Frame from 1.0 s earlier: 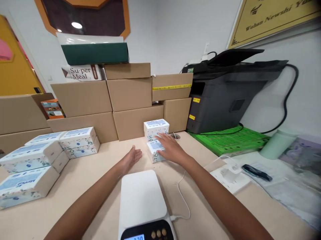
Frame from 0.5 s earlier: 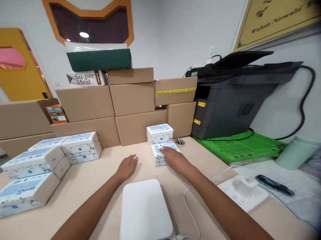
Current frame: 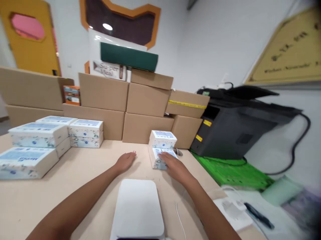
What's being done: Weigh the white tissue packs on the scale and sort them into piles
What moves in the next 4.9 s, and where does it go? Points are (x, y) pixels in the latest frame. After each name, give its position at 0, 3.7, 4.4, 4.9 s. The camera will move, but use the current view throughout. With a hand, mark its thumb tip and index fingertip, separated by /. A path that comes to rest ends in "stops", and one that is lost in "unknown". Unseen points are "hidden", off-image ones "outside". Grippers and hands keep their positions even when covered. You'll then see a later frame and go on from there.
white Manhua tissue pack: (28, 163) (145, 190) (149, 191) (148, 190)
right hand: (171, 165)/(158, 156) (151, 218)/(163, 177) (163, 213)/(168, 184) (178, 201)/(177, 182)

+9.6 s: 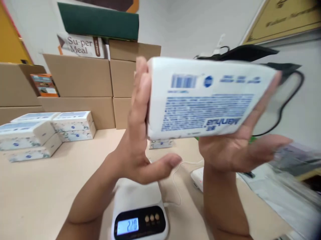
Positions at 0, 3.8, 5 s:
white Manhua tissue pack: (206, 99) (165, 131) (165, 131)
right hand: (220, 119)/(272, 72) (164, 124)/(181, 99) (63, 146)/(79, 141)

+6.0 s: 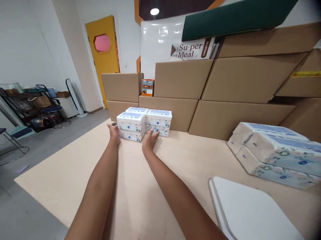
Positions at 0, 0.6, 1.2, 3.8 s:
white Manhua tissue pack: (131, 121) (131, 121) (131, 124) (285, 202)
left hand: (107, 123)/(121, 124) (115, 127)/(123, 125) (115, 127)/(123, 127) outside/(236, 178)
right hand: (153, 129)/(160, 131) (136, 129)/(144, 128) unknown

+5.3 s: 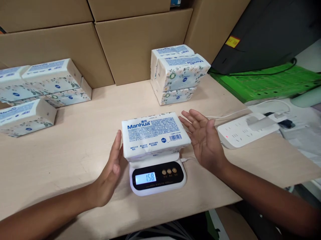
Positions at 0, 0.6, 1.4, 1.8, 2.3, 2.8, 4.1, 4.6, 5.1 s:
white Manhua tissue pack: (155, 135) (155, 135) (155, 135) (170, 122) (190, 103) (175, 103) (187, 106) stops
white Manhua tissue pack: (26, 117) (26, 117) (26, 117) (26, 117) (26, 117) (26, 117) (26, 117) (26, 117) (26, 128)
left hand: (116, 164)/(120, 129) (110, 160)/(119, 131) (117, 158)/(124, 129) unknown
right hand: (212, 116)/(186, 108) (203, 118)/(181, 112) (208, 118)/(186, 108) unknown

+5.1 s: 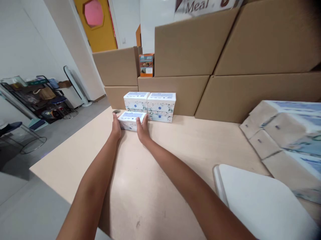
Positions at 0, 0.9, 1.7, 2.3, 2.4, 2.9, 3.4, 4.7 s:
white Manhua tissue pack: (132, 121) outside (293, 196) (304, 197) (300, 195) (303, 194) (297, 192) (293, 195)
left hand: (114, 113)/(127, 114) (225, 195)/(231, 144) (248, 181)/(240, 154) (220, 159)/(210, 143) (218, 157)/(212, 144) (243, 159)/(257, 155) (219, 156)/(235, 153) (219, 158)/(234, 154)

